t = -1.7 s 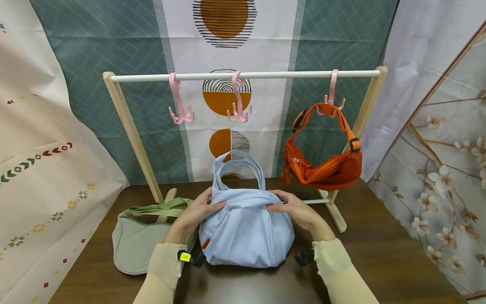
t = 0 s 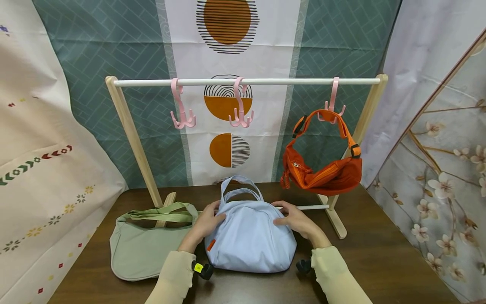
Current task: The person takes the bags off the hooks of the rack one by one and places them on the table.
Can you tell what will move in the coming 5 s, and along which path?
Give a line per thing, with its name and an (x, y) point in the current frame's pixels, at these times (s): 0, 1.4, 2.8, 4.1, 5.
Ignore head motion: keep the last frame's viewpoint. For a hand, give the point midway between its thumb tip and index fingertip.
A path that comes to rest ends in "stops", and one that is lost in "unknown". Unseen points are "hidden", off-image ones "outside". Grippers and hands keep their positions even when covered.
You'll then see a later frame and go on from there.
left hand: (220, 207) (229, 193) (249, 171) (286, 114) (323, 94)
right hand: (270, 214) (276, 198) (347, 156) (358, 141) (349, 128)

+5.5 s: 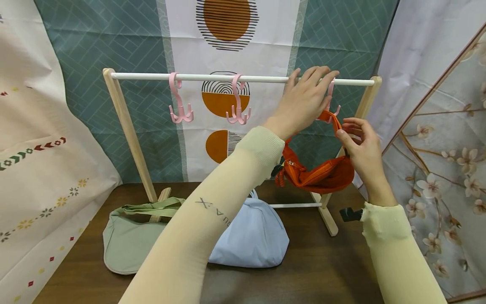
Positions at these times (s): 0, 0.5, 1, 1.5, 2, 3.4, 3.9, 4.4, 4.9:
orange waist bag: (317, 174) (319, 174) (317, 170) (325, 173) (326, 174) (323, 186) (310, 191) (302, 192) (295, 191)
left hand: (334, 81) (333, 82) (334, 81) (334, 81) (334, 81) (286, 162) (273, 150) (276, 154) (269, 134)
right hand: (338, 123) (336, 120) (331, 122) (335, 109) (332, 104) (329, 117) (337, 125) (337, 132) (330, 157)

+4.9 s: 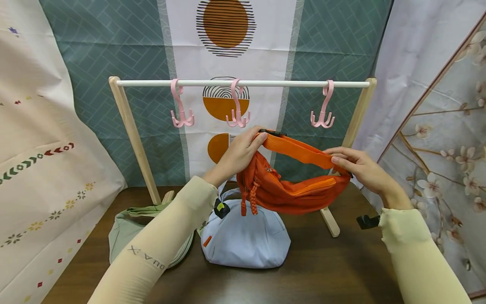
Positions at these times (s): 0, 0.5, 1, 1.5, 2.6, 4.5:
orange waist bag: (293, 191) (285, 190) (283, 193) (296, 195) (342, 207) (335, 225)
left hand: (267, 136) (270, 129) (265, 124) (260, 141) (302, 196) (297, 212)
right hand: (327, 157) (315, 165) (316, 174) (332, 169) (372, 170) (359, 199)

